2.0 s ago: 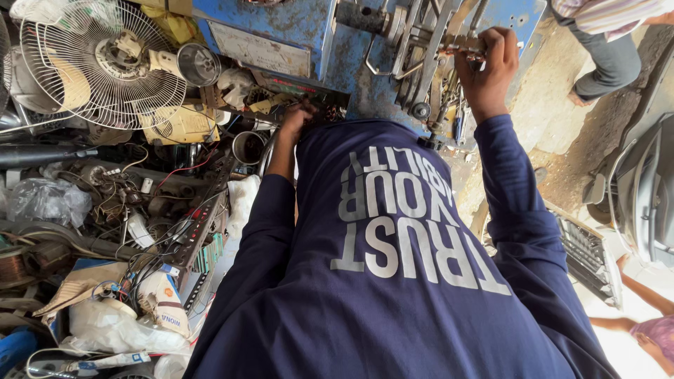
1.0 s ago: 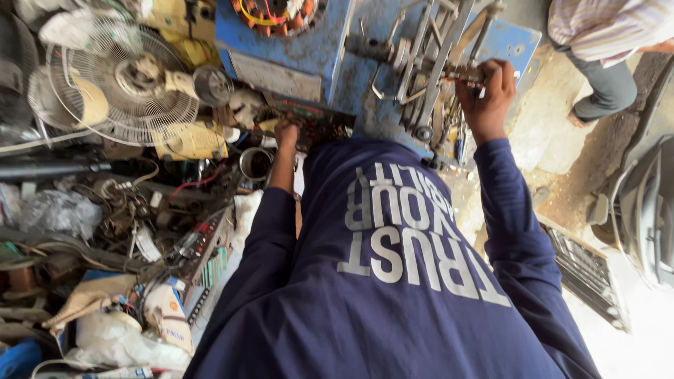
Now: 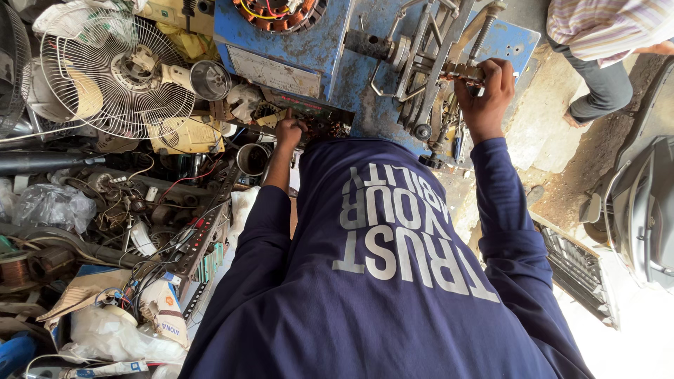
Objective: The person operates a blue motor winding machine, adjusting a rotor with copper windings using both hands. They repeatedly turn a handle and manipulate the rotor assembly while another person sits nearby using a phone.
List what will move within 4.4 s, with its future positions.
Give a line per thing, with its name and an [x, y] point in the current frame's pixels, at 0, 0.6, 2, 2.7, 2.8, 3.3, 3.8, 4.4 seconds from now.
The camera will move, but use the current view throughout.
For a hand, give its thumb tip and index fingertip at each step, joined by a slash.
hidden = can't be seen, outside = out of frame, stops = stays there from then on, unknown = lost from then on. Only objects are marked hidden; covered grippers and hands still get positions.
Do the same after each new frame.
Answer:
copper-wound rotor core without leads: [463, 73] [463, 72] [463, 72] [449, 72] [451, 73] stops
left hand: [299, 126]/[309, 127] [299, 127]/[308, 128] [307, 132]/[315, 133] [317, 127]/[321, 117] [320, 121]/[324, 114] [287, 102]/[288, 90] outside outside
right hand: [456, 75]/[480, 68] [455, 78]/[479, 66] [457, 77]/[478, 65] [443, 80]/[465, 64] stops

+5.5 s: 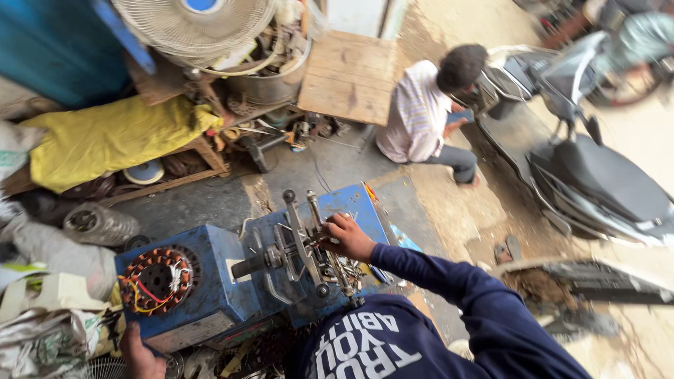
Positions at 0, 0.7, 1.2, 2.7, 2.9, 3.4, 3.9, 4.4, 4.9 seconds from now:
left hand: [131, 317]/[135, 306] [132, 318]/[139, 307] [130, 324]/[115, 315] [138, 329]/[125, 312] [133, 326]/[120, 309] [124, 319]/[113, 304] stops

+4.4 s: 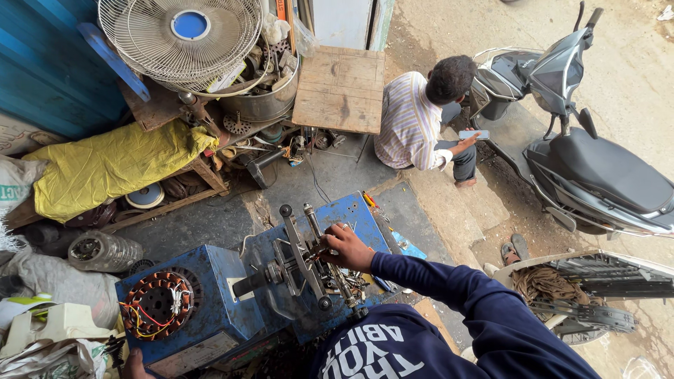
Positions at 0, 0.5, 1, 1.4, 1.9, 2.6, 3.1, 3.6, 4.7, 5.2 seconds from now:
left hand: [132, 347]/[122, 334] [133, 348]/[123, 336] [136, 348]/[127, 337] [159, 364]/[131, 342] [149, 353]/[128, 338] [130, 343]/[133, 336] [132, 343]/[134, 332] stops

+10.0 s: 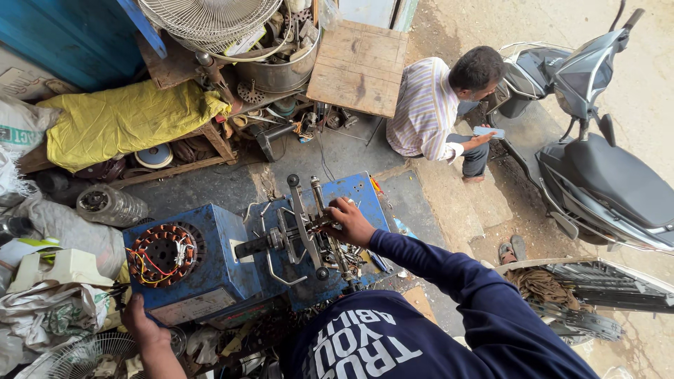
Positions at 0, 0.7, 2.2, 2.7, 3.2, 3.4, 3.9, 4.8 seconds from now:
copper-wound rotor core without leads: [322, 220] [330, 205] [361, 221] [346, 223] [346, 223] [346, 223] [346, 223] hidden
left hand: [135, 295]/[138, 283] [434, 254]/[428, 247] [307, 262]/[311, 256] [308, 258]/[313, 248] [313, 262]/[316, 254] [319, 259]/[322, 252] [325, 234]/[333, 221] [311, 282]/[307, 269]
right hand: [324, 231]/[324, 211] [373, 140]/[377, 129] [379, 229]/[394, 209] [389, 271]/[393, 266] [383, 277]/[386, 273] [380, 275]/[384, 269] [394, 234]/[396, 236] [350, 293]/[350, 290]

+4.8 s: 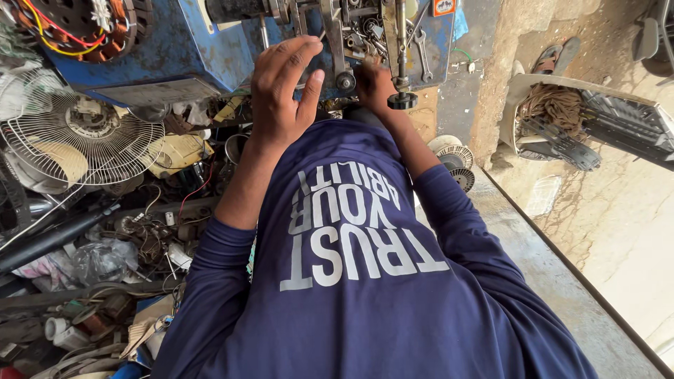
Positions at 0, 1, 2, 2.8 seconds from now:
left hand: [318, 69]/[316, 46] outside [383, 20]/outside outside
right hand: [358, 80]/[358, 76] outside [402, 3]/outside [394, 15]/outside

